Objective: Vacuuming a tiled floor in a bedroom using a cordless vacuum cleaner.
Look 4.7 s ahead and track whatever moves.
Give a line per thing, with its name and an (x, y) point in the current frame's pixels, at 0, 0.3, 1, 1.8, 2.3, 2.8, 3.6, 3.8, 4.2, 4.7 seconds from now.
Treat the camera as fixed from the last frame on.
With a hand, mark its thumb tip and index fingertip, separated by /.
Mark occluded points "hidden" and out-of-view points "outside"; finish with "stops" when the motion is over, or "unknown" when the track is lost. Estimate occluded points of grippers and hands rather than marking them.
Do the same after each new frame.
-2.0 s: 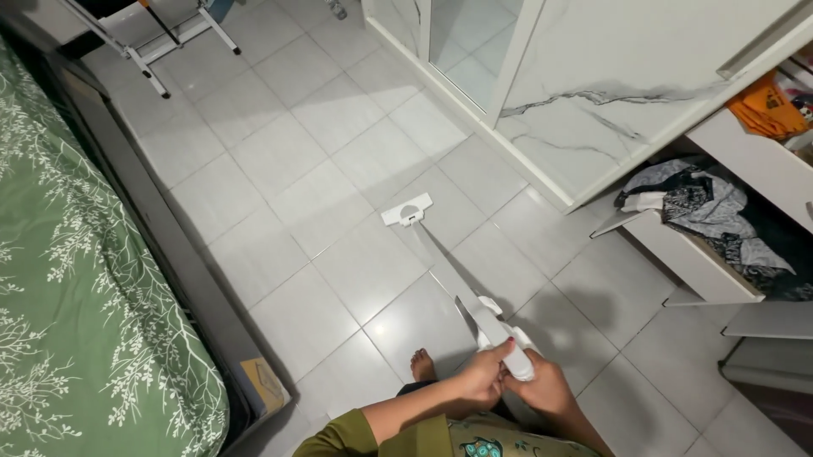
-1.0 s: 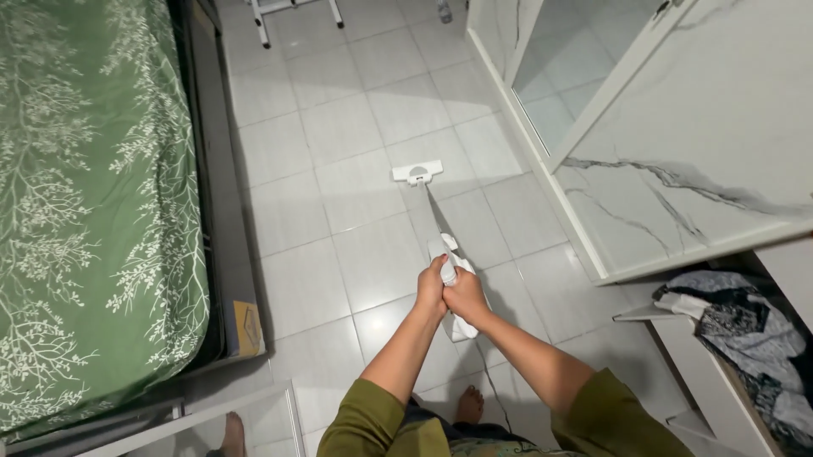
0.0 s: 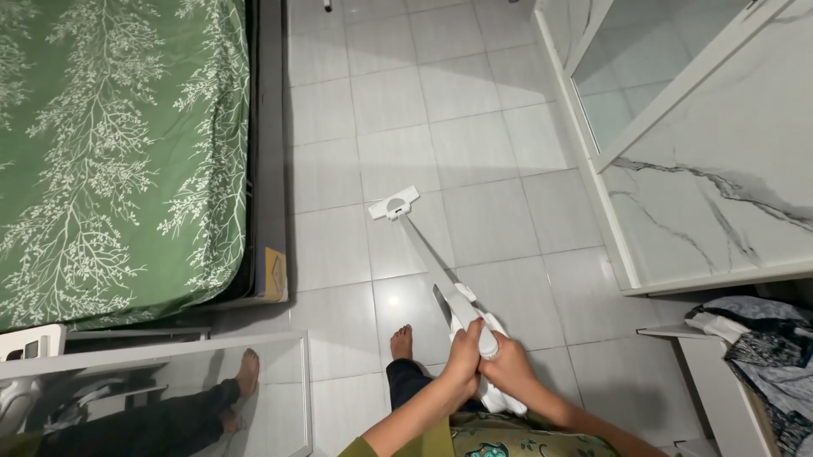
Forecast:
white stick vacuum cleaner: (447, 289) (428, 265) (366, 198) (405, 258) (435, 309) (418, 279) (358, 196) (358, 197) (369, 217) (430, 295)
left hand: (481, 319)/(487, 327) (455, 284)/(461, 293) (387, 216)/(393, 232) (436, 276)/(438, 292) (470, 335)/(474, 354) (448, 310)/(458, 321) (377, 213)/(386, 226) (377, 214)/(387, 228) (391, 239)/(398, 253) (468, 328)/(474, 343)
right hand: (479, 357)/(477, 347) (452, 322)/(451, 318) (381, 251)/(384, 249) (424, 310)/(429, 310) (471, 381)/(466, 381) (446, 353)/(449, 346) (372, 251)/(377, 245) (374, 252)/(378, 247) (386, 278)/(390, 271) (460, 369)/(464, 360)

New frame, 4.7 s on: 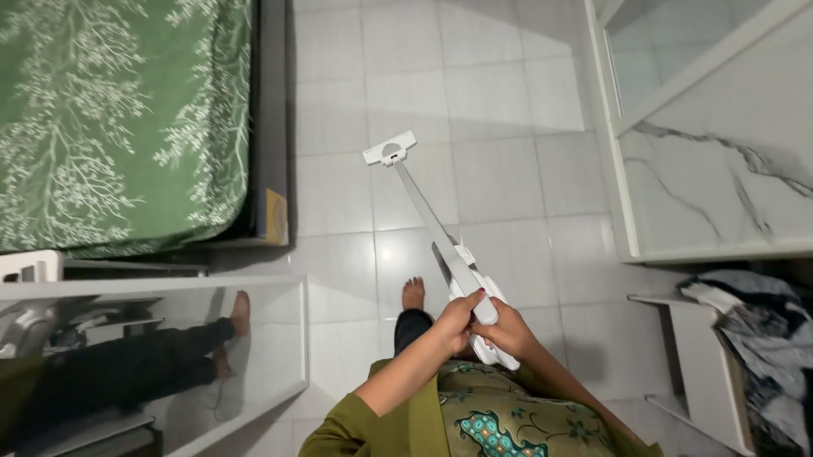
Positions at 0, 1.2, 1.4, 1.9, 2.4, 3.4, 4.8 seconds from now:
white stick vacuum cleaner: (448, 251) (401, 199) (380, 175) (381, 173) (449, 256) (427, 232) (364, 187)
left hand: (487, 287)/(489, 301) (429, 217)/(433, 231) (407, 191)/(412, 206) (409, 193)/(414, 209) (497, 309)/(502, 313) (460, 286)/(462, 297) (383, 236)/(378, 233)
right hand: (473, 325)/(477, 317) (422, 259)/(425, 250) (399, 230)/(402, 223) (403, 230)/(405, 224) (481, 334)/(488, 319) (443, 306)/(448, 309) (364, 252)/(372, 260)

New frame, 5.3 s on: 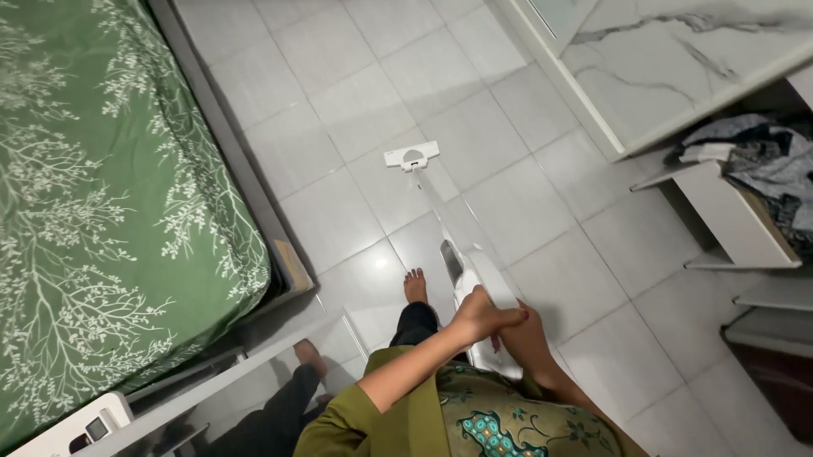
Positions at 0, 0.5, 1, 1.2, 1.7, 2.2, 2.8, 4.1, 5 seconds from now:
white stick vacuum cleaner: (462, 248) (474, 257) (445, 170) (426, 133) (407, 78) (425, 105) (477, 188) (421, 74) (451, 108)
left hand: (534, 312)/(506, 304) (545, 319)/(515, 310) (491, 208)/(472, 211) (468, 158)/(451, 168) (441, 104)/(423, 123) (468, 131)/(443, 147) (543, 230)/(514, 236) (459, 82)/(444, 102) (501, 135)/(479, 150)
right hand: (488, 319)/(494, 325) (496, 329)/(501, 332) (458, 234)/(466, 232) (438, 190)/(447, 187) (411, 128)/(424, 124) (435, 162)/(450, 153) (505, 263)/(517, 246) (434, 130)/(451, 123) (467, 164)/(471, 155)

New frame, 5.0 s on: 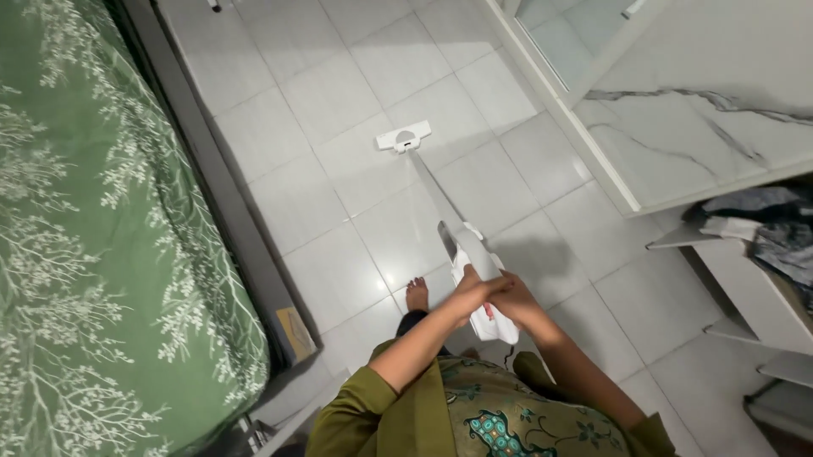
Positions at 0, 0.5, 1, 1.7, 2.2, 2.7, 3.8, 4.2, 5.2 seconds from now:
white stick vacuum cleaner: (459, 230) (516, 320) (526, 325) (452, 184) (442, 157) (475, 225) (524, 313) (495, 250) (469, 179)
left hand: (513, 275)/(489, 274) (605, 413)/(583, 394) (603, 420)/(574, 399) (495, 225)/(475, 223) (486, 187)/(466, 192) (528, 272)/(504, 267) (604, 414)/(600, 421) (551, 316)/(524, 307) (515, 221)/(490, 226)
right hand: (476, 295)/(480, 276) (557, 405)/(560, 410) (563, 412)/(564, 422) (462, 250)/(470, 241) (456, 222)/(458, 226) (494, 295)/(492, 302) (554, 410)/(554, 404) (507, 332)/(511, 342) (482, 247)/(485, 255)

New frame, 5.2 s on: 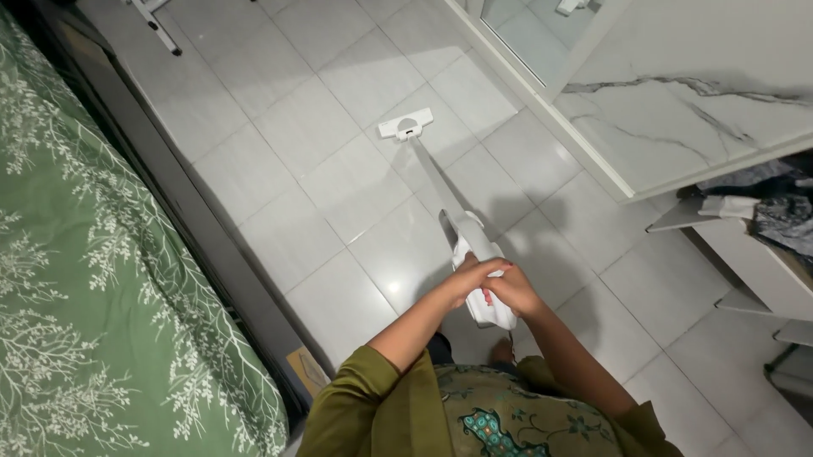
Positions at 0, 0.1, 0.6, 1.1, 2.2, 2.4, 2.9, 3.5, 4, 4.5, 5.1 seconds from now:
white stick vacuum cleaner: (457, 218) (468, 235) (547, 318) (569, 331) (430, 164) (423, 153) (444, 180) (535, 254) (566, 278) (505, 230) (418, 181)
left hand: (511, 264)/(486, 263) (528, 282)/(499, 278) (649, 394)/(626, 385) (667, 392)/(629, 381) (481, 175)/(471, 189) (473, 166)/(463, 181) (499, 199)/(482, 212) (618, 288)/(579, 294) (652, 316)/(611, 321) (564, 250)/(541, 260) (459, 194)/(447, 206)
right hand: (481, 285)/(486, 292) (491, 302)/(499, 313) (593, 398)/(590, 387) (630, 420)/(628, 412) (469, 212)/(469, 212) (458, 203)/(459, 203) (482, 236)/(488, 240) (596, 321)/(595, 314) (628, 350)/(631, 343) (556, 284)/(555, 279) (447, 232)/(446, 229)

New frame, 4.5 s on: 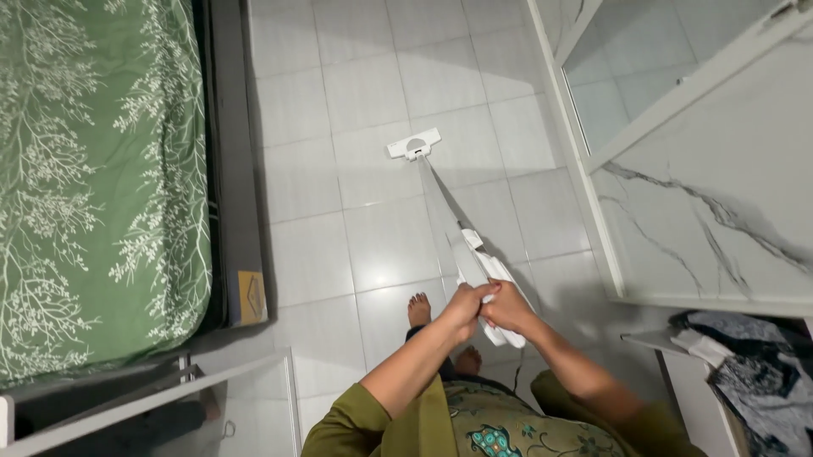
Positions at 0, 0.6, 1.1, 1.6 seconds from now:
white stick vacuum cleaner: (462, 244) (409, 163) (422, 194) (484, 304)
left hand: (501, 284)/(483, 288) (435, 189)/(425, 199) (455, 234)/(441, 239) (454, 367)/(458, 365)
right hand: (482, 314)/(483, 309) (411, 219)/(412, 217) (425, 256)/(430, 257) (509, 374)/(517, 358)

